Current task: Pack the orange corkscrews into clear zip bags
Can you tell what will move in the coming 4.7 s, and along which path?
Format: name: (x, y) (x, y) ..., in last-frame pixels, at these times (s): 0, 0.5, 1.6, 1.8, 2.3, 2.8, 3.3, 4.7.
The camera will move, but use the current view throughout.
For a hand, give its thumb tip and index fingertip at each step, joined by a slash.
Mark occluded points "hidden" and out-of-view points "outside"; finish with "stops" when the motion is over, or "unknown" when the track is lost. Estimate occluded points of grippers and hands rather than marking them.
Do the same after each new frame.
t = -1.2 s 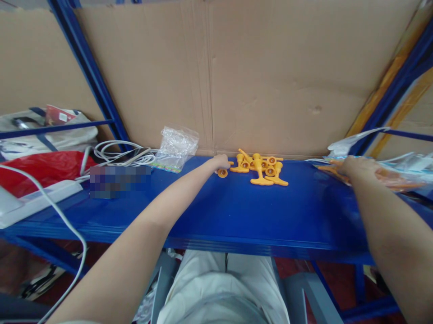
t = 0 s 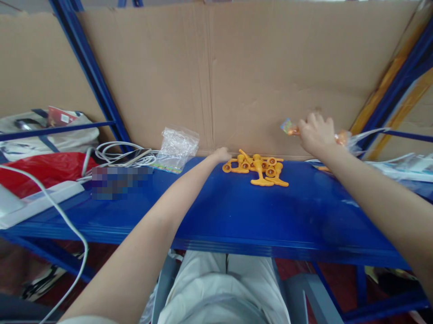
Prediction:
clear plastic bag with colorful header: (317, 134) (240, 135) (254, 141) (254, 140) (256, 137) (258, 124) (254, 117) (218, 96)
left hand: (232, 158)/(229, 156) (238, 137)/(235, 134) (244, 134)/(244, 141) (245, 133)/(246, 139) (244, 129)/(246, 132) (244, 120)/(245, 123) (235, 112)/(232, 108) (168, 58)/(197, 72)
right hand: (302, 130)/(297, 129) (243, 134)/(238, 124) (265, 131)/(268, 136) (266, 126)/(268, 130) (264, 116)/(265, 119) unknown

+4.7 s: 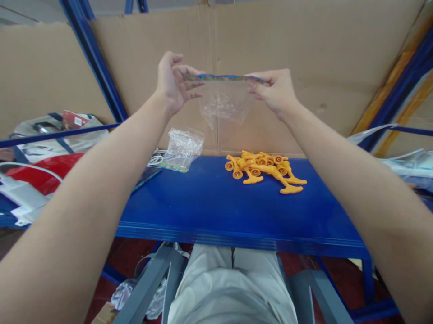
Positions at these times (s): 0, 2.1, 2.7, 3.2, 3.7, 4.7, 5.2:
clear plastic bag with colorful header: (225, 96) (187, 146) stops
clear plastic bag with colorful header: (372, 175) (372, 175) (361, 170) (315, 140) (256, 128) (257, 138) (257, 139)
left hand: (176, 61)/(203, 74) (196, 161)/(194, 158) unknown

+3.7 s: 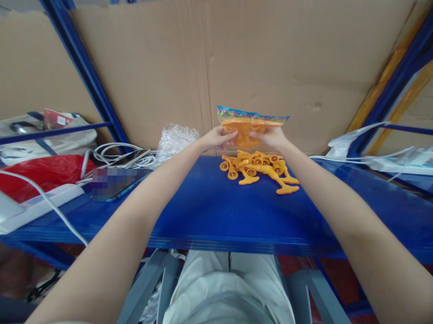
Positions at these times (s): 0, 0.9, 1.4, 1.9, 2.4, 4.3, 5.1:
clear plastic bag with colorful header: (250, 127) (251, 136) (252, 137) (254, 122) (241, 102) (176, 148) (177, 145)
left hand: (239, 134)/(236, 131) (236, 125)/(235, 134) (239, 134)/(237, 141) (237, 115)/(237, 120) (203, 71)/(218, 95) (195, 159)/(186, 158) (194, 156)/(186, 153)
right hand: (246, 132)/(248, 125) (263, 124)/(269, 130) (263, 123)/(266, 126) (268, 104)/(269, 107) (259, 75)/(262, 83) (251, 165)/(246, 161) (250, 171)/(251, 164)

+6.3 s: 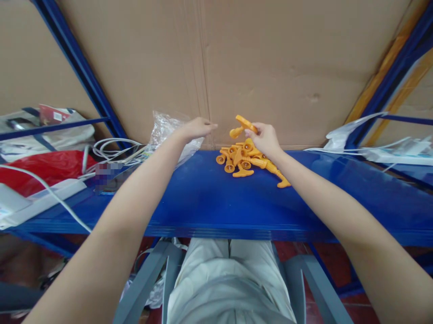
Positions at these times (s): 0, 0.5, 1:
orange T-handle corkscrew: (242, 127) (244, 138) (234, 147)
left hand: (216, 127)/(214, 132) (231, 141)/(234, 149) (221, 139)/(225, 141)
right hand: (245, 130)/(243, 132) (242, 151)/(232, 143) (243, 150)/(231, 141)

